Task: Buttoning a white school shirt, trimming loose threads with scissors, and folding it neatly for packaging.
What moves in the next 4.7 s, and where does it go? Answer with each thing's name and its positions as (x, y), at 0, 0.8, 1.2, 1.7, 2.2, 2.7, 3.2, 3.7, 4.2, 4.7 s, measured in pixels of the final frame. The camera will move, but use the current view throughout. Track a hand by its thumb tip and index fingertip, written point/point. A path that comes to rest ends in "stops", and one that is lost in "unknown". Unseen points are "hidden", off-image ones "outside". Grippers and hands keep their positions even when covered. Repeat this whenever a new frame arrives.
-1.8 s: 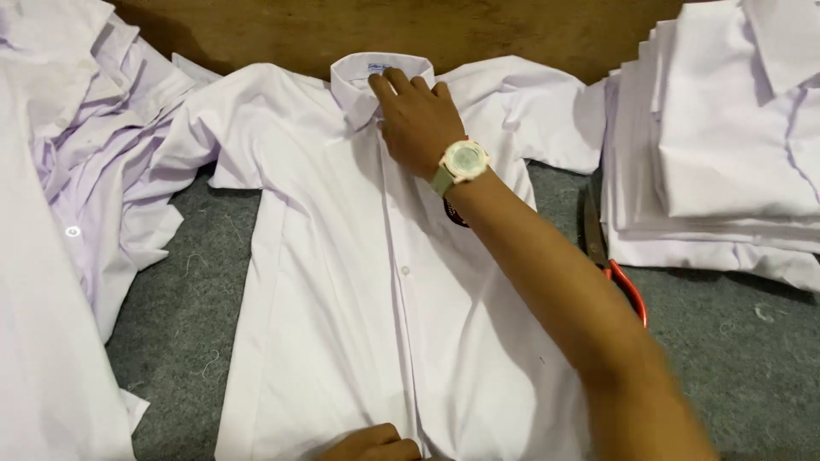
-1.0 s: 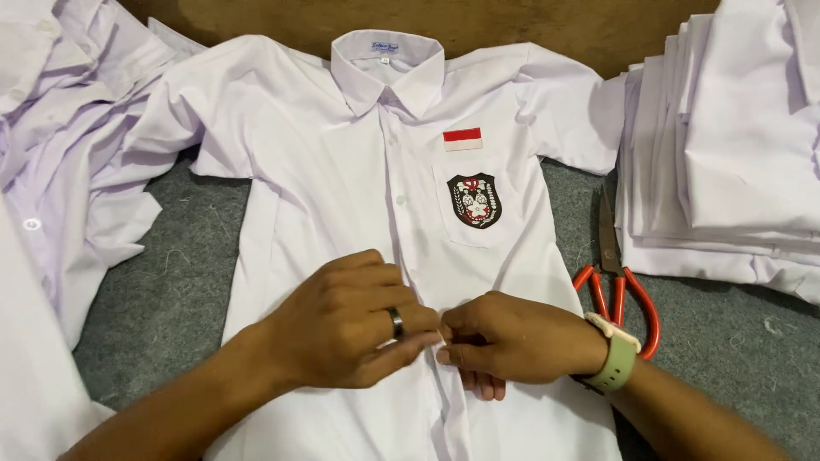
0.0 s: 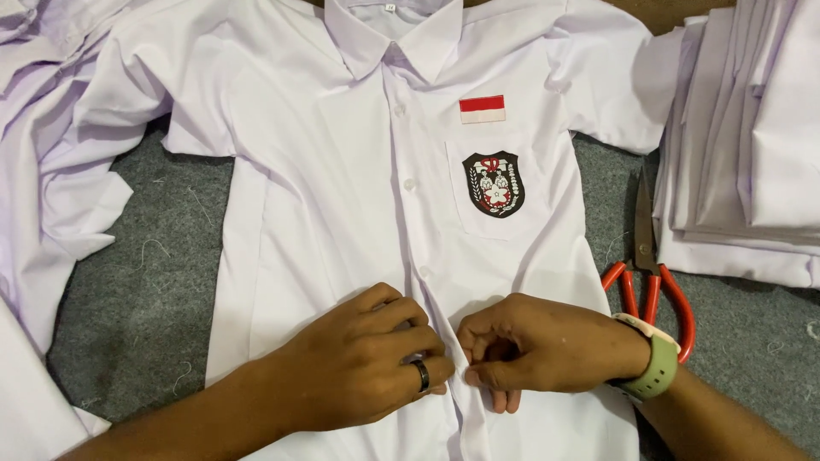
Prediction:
left hand: (454, 375)/(436, 367) (453, 375)/(439, 369) (450, 365)/(439, 368) (444, 356)/(448, 367) (441, 367)/(454, 375) (423, 387)/(437, 385) (436, 387)/(432, 370) (427, 376)/(424, 352) (431, 382)/(445, 366) (434, 359)/(437, 357)
right hand: (465, 380)/(489, 386) (455, 375)/(471, 381) (454, 363)/(467, 382) (459, 353)/(466, 390) (461, 373)/(457, 381) (446, 387)/(458, 383) (431, 391)/(445, 375) (426, 398)/(455, 384) (459, 389)/(462, 387) (446, 369)/(468, 362)

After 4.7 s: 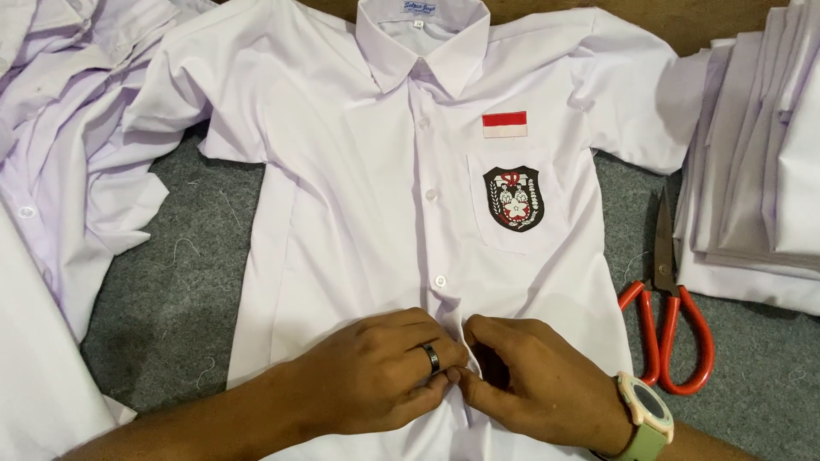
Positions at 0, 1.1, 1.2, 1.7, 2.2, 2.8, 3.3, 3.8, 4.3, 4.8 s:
left hand: (452, 369)/(455, 367) (448, 368)/(457, 369) (450, 367)/(462, 362) (451, 370)/(445, 347) (454, 370)/(448, 353) (453, 354)/(460, 364) (466, 357)/(465, 362) (454, 353)/(448, 370) (447, 368)/(450, 358) (441, 371)/(443, 359)
right hand: (462, 380)/(484, 374) (465, 374)/(480, 377) (468, 366)/(488, 370) (470, 353)/(461, 365) (491, 359)/(457, 372) (464, 376)/(463, 373) (473, 389)/(465, 383) (465, 390)/(460, 387) (463, 378)/(457, 377) (462, 388)/(462, 382)

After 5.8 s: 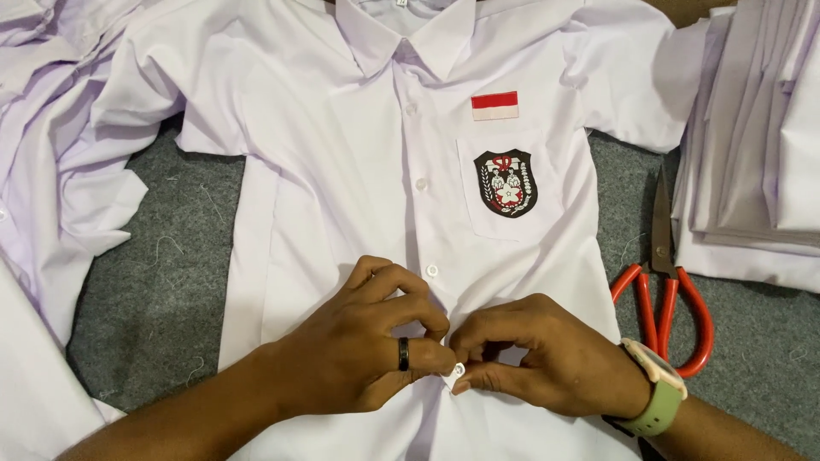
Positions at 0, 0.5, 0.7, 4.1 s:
white school shirt with badge: (420, 234) (421, 233) (422, 234) (446, 280)
left hand: (434, 353)/(445, 370) (425, 348)/(449, 382) (447, 354)/(447, 387) (414, 42)/(436, 7)
right hand: (455, 393)/(454, 367) (456, 393)/(458, 374) (455, 394)/(457, 370) outside

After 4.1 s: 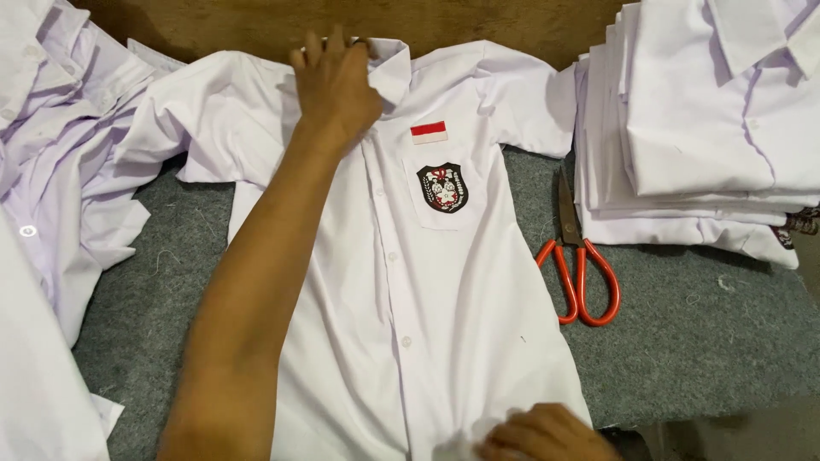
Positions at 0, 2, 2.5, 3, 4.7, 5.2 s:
white school shirt with badge: (397, 262) (433, 98) (395, 131) (345, 175) (362, 259) (368, 269)
left hand: (359, 91)/(374, 66) (21, 167)/(39, 174) unknown

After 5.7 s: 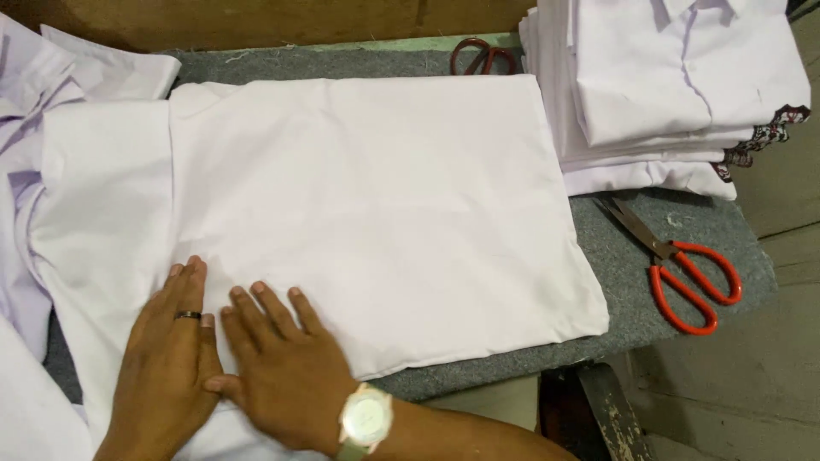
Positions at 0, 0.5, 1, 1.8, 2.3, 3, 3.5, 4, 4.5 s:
white school shirt with badge: (327, 230) (327, 230) (327, 230) (327, 230) (327, 230) (327, 230) (327, 230) (327, 230) (307, 230)
scissors with dark maroon handles: (483, 61) (483, 61) (483, 61) (483, 61) (483, 61) (483, 61) (483, 61) (483, 61) (461, 46)
left hand: (202, 325)/(196, 265) (204, 319)/(201, 267) (208, 318)/(203, 266) (559, 442)/(576, 382) unknown
right hand: (208, 381)/(224, 307) (319, 306)/(335, 243) (407, 264)/(436, 213) (579, 263)/(589, 232) (581, 263)/(593, 235) (637, 270)/(640, 244) (655, 266)/(653, 246) (503, 64)/(494, 57) (460, 46)/(490, 34)

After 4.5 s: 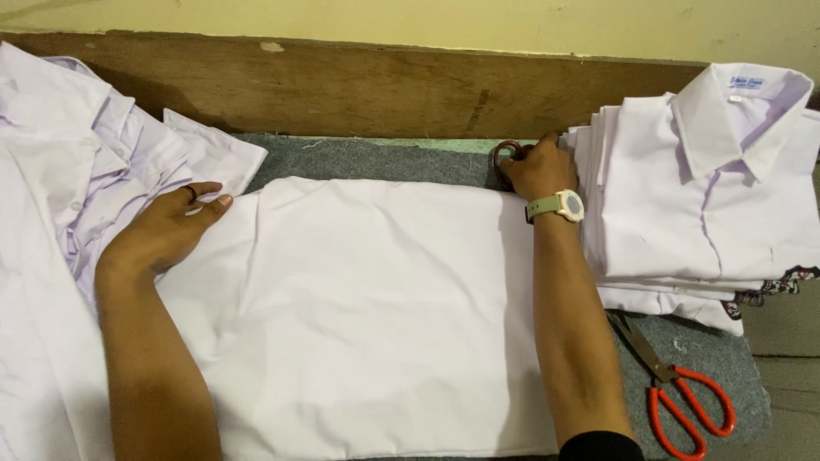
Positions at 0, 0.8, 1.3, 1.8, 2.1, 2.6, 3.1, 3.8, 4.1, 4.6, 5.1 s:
white school shirt with badge: (359, 320) (346, 314) (356, 313) (369, 312) (381, 309) (376, 307) (384, 306) (379, 325) (386, 334) (385, 332) (385, 327)
scissors with dark maroon handles: (510, 161) (548, 101) (550, 103) (550, 110) stops
left hand: (227, 195)/(221, 189) (171, 166)/(177, 144) (192, 170)/(187, 159) (218, 174)/(213, 149) (210, 140)/(210, 134) (200, 146)/(214, 100) (235, 139)/(216, 84) (235, 250)/(243, 196) (179, 323)/(253, 316) (195, 219)/(197, 197) (145, 239)/(199, 191)
right hand: (509, 162)/(538, 153) (547, 95)/(589, 64) (545, 97)/(595, 71) (489, 188)/(490, 191) (499, 210)/(511, 204) (533, 182)/(541, 197) (548, 184)/(548, 158) (567, 239)/(550, 234) (584, 245)/(569, 234) (589, 201)/(574, 210) (565, 233)/(547, 217)

